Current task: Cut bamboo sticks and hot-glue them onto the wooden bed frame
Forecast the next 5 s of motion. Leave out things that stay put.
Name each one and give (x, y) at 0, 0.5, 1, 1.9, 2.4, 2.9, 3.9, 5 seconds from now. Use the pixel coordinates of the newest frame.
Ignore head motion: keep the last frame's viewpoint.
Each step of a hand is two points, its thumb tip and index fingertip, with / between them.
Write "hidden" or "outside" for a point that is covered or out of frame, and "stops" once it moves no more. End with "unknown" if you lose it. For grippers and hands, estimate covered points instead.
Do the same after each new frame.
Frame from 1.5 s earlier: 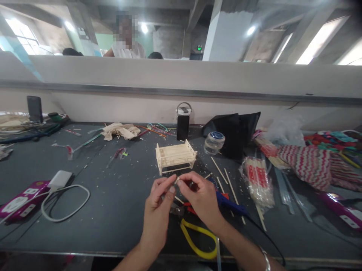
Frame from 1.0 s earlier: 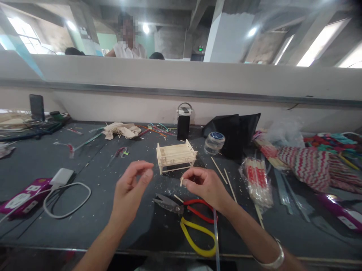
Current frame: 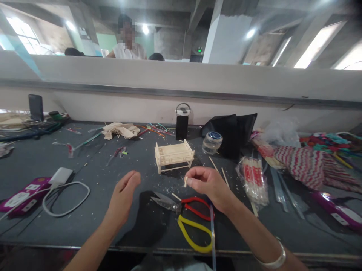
short bamboo stick piece: (186, 181) (177, 180) (175, 166) (167, 158) (167, 158) (166, 159) hidden hidden
left hand: (140, 174)/(138, 185) (175, 188)/(177, 191) (137, 159)/(136, 164) (164, 160)/(160, 139) (165, 160)/(162, 140) (164, 159)/(163, 142) (164, 160)/(164, 145) (163, 160)/(165, 146)
right hand: (186, 180)/(186, 183) (179, 179)/(177, 181) (177, 166)/(176, 168) (170, 159)/(167, 159) (169, 159)/(167, 160) (169, 159)/(167, 160) (169, 156)/(166, 155) (168, 155)/(167, 156)

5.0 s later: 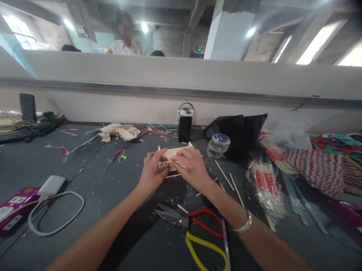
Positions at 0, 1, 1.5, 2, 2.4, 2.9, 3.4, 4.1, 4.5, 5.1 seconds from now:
right hand: (172, 161)/(171, 162) (173, 163)/(170, 161) (174, 164)/(170, 161) (174, 163)/(170, 161) (174, 164)/(170, 161) (178, 176)/(171, 173) (178, 172)/(173, 171) (175, 169)/(174, 164) (175, 165)/(175, 166) (175, 164)/(174, 165)

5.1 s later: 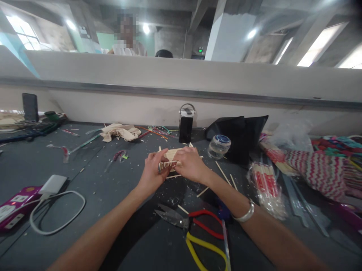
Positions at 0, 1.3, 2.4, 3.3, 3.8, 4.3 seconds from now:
blue hot glue gun: (224, 209) (224, 209) (228, 210) (236, 194) (200, 180) (195, 180)
right hand: (176, 164)/(175, 166) (174, 166)/(173, 166) (238, 217)/(225, 198) (225, 198)/(220, 202) (195, 183)/(194, 183) (191, 183)/(191, 183)

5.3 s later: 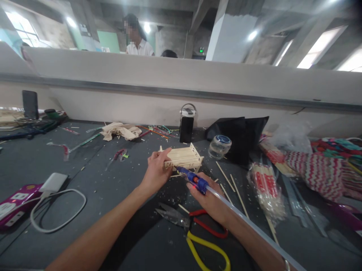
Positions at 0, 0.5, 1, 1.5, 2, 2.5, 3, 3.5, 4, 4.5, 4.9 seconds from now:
blue hot glue gun: (196, 181) (194, 181) (193, 182) (193, 182) (203, 195) (221, 216) stops
right hand: (189, 184)/(191, 183) (189, 185)/(191, 184) (189, 185)/(191, 186) (189, 186)/(191, 186) (205, 194)/(199, 191) (230, 217)/(214, 204) (179, 168)/(175, 145) (177, 166)/(170, 148) stops

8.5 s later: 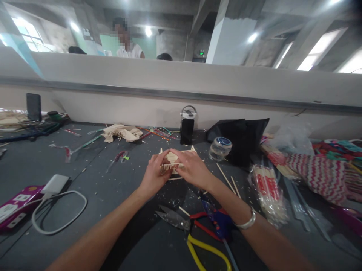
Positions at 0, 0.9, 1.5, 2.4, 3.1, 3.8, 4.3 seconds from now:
left hand: (170, 169)/(171, 151) (170, 169)/(171, 151) (171, 169)/(171, 151) (160, 161)/(156, 146) (120, 213)/(121, 222) (171, 177)/(168, 178) (162, 177)/(163, 154)
right hand: (178, 166)/(170, 151) (178, 166)/(169, 150) (177, 166)/(169, 150) (210, 148)/(212, 148) (205, 181)/(207, 190) (186, 181)/(186, 184) (186, 175)/(182, 174)

